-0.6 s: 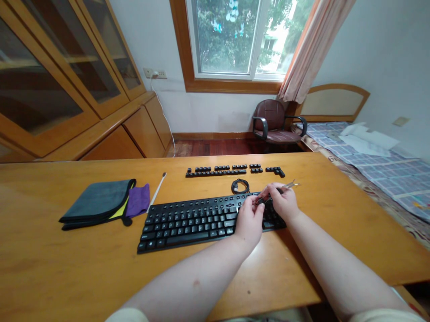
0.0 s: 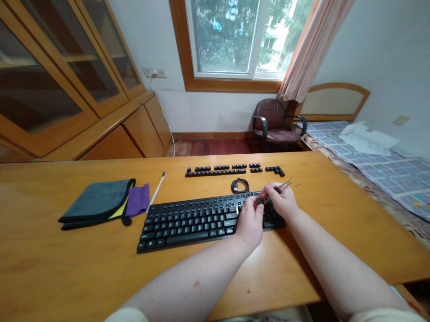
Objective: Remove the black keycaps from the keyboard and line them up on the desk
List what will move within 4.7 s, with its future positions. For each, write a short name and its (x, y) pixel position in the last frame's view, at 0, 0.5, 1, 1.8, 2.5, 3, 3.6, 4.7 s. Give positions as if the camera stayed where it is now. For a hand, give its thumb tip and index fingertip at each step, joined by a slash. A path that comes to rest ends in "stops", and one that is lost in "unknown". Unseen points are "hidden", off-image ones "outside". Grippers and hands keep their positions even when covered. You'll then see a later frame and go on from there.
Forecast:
wire keycap puller: (277, 191) (278, 191) (278, 201) (280, 190) (271, 194) (277, 182) (279, 178) (278, 177)
black keycap: (257, 202) (258, 202) (257, 201) (262, 201) (255, 195) (269, 179) (274, 177) (274, 173)
left hand: (260, 205)/(262, 200) (262, 207)/(264, 199) (261, 203)/(263, 194) (262, 204)/(262, 202) (256, 199)/(254, 199) stops
right hand: (264, 185)/(262, 196) (266, 185)/(262, 195) (265, 198)/(262, 204) (271, 182)/(269, 196) (263, 194)/(259, 193) (269, 183)/(267, 179) (275, 178)/(274, 177) (275, 178)/(274, 171)

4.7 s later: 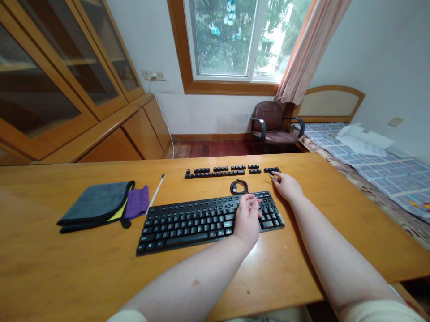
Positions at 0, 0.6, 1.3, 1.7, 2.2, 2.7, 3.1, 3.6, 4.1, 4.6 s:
wire keycap puller: (276, 178) (276, 178) (292, 179) (263, 194) (260, 194) (262, 194) (263, 193) (273, 192) stops
left hand: (256, 201)/(255, 199) (256, 201)/(255, 199) (248, 198)/(251, 200) (247, 197)/(250, 202) (247, 198)/(250, 202) (248, 199)/(251, 203) (256, 202)/(252, 197) (261, 209)/(261, 196) (260, 204)/(259, 198) (261, 204)/(263, 197)
right hand: (273, 179)/(273, 172) (274, 179)/(273, 173) (296, 171)/(283, 178) (256, 191)/(257, 201) (252, 194)/(256, 203) (253, 193)/(256, 202) (254, 191)/(256, 202) (265, 186)/(262, 199) stops

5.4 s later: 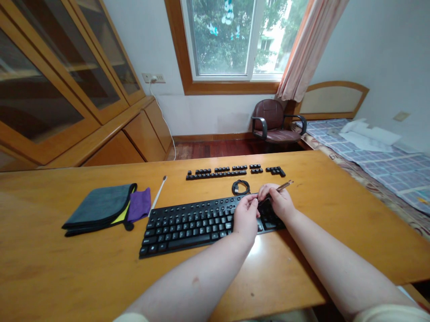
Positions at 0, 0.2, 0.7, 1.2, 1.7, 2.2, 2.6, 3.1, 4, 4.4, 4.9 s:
wire keycap puller: (277, 190) (277, 191) (265, 197) (272, 187) (275, 179) stops
black keycap: (256, 198) (255, 199) (252, 197) (259, 184) (270, 177) (269, 175) stops
left hand: (258, 198)/(258, 196) (257, 199)/(257, 197) (249, 196)/(248, 199) (247, 194)/(248, 198) (247, 195)/(249, 197) (249, 196)/(250, 198) (249, 196)/(250, 198) stops
right hand: (269, 189)/(262, 201) (267, 191)/(265, 205) (255, 200)/(251, 196) (262, 187)/(259, 184) (271, 179)/(271, 180) (272, 179)/(270, 175) stops

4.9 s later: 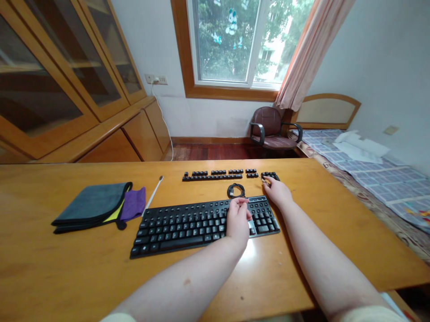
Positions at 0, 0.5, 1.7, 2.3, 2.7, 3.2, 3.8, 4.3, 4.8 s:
wire keycap puller: (267, 182) (267, 182) (268, 182) (270, 182) (270, 182) (270, 182) (268, 183) (271, 181) (276, 191)
left hand: (246, 202)/(246, 202) (246, 202)/(246, 202) (247, 201)/(247, 202) (247, 202)/(247, 202) (247, 202)/(247, 202) (247, 203)/(247, 202) (247, 203)/(247, 202) (247, 203)/(247, 202) (251, 208)/(254, 208)
right hand: (265, 183)/(264, 177) (264, 184)/(265, 176) (264, 184)/(265, 177) (267, 183)/(269, 177) (267, 183)/(269, 176) (264, 182)/(269, 174) (259, 181)/(267, 173) (265, 179)/(270, 174) (271, 185)/(262, 196)

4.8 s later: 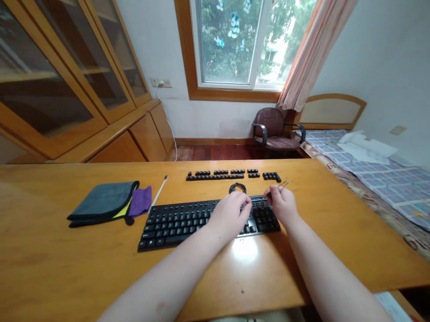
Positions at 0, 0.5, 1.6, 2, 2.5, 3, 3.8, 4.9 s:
wire keycap puller: (277, 191) (257, 197) (263, 198) (263, 201) (260, 203) (260, 204) (258, 213) (257, 209)
left hand: (252, 206)/(255, 206) (256, 237)/(259, 215) (245, 213)/(245, 202) (245, 215)/(246, 205) (238, 209)/(243, 201) (241, 210)/(241, 202) stops
right hand: (272, 184)/(263, 196) (249, 197)/(249, 204) (252, 197)/(249, 202) (249, 200)/(249, 206) (248, 200)/(243, 201) (247, 200)/(243, 202) (244, 209)/(239, 206) (243, 208)/(238, 204)

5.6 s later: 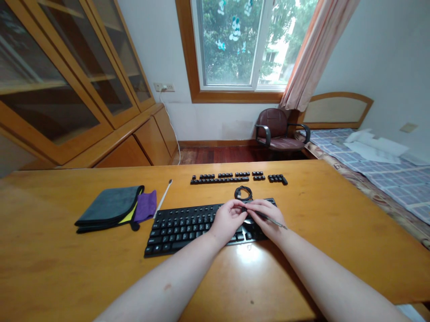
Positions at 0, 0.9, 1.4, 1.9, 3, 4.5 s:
wire keycap puller: (262, 216) (260, 216) (270, 182) (271, 182) (259, 199) (263, 204)
black keycap: (243, 208) (246, 207) (266, 182) stops
left hand: (248, 214)/(245, 206) (247, 212)/(243, 210) (242, 206)/(242, 203) (242, 206)/(243, 204) (239, 203)/(240, 201) (250, 215)/(250, 203)
right hand: (250, 211)/(244, 206) (249, 216)/(244, 209) (268, 183)/(267, 182) (268, 183)/(267, 183) (252, 199)/(252, 207) (251, 202)/(248, 205)

